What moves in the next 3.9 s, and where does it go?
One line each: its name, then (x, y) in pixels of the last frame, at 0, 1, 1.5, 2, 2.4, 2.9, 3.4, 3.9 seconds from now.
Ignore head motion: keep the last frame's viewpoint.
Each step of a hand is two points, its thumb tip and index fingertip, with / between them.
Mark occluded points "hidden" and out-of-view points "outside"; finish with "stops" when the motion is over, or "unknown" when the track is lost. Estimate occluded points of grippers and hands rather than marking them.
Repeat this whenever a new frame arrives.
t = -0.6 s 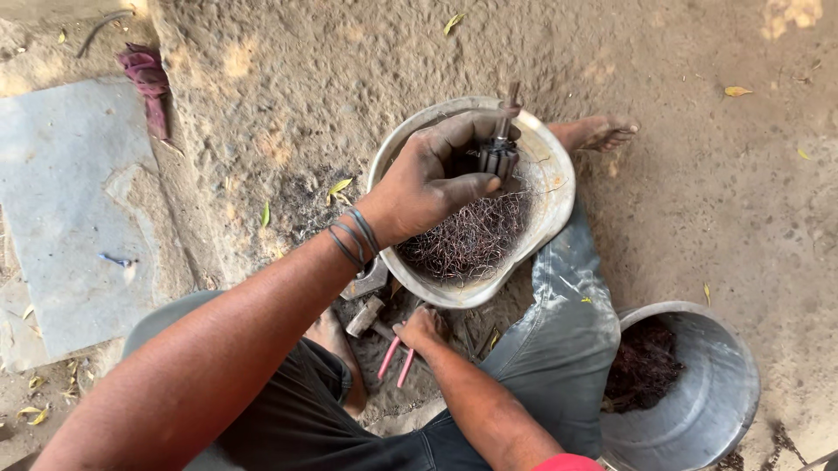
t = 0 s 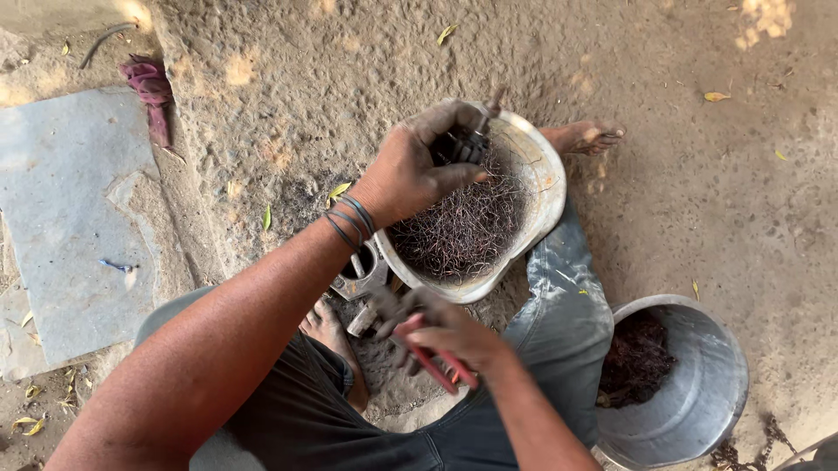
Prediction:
small motor rotor with metal shaft: (471, 141) (462, 199) (460, 197) (460, 206) (470, 196) (440, 147) (457, 209) (423, 144)
red-handled pliers: (426, 348) (485, 256) (496, 258) (481, 267) (478, 265) (466, 272) (522, 257) (522, 257)
left hand: (482, 181)/(476, 132) (461, 229)/(476, 185) (465, 232)/(475, 190) (456, 234)/(475, 191) (475, 226)/(482, 185) (446, 147)/(445, 138) (459, 223)/(461, 203) (435, 127)/(429, 118)
right hand: (413, 341)/(406, 319) (474, 274)/(481, 261) (477, 276)/(478, 264) (468, 283)/(479, 273) (463, 286)/(465, 273) (453, 286)/(460, 293) (493, 270)/(506, 245) (501, 269)/(499, 256)

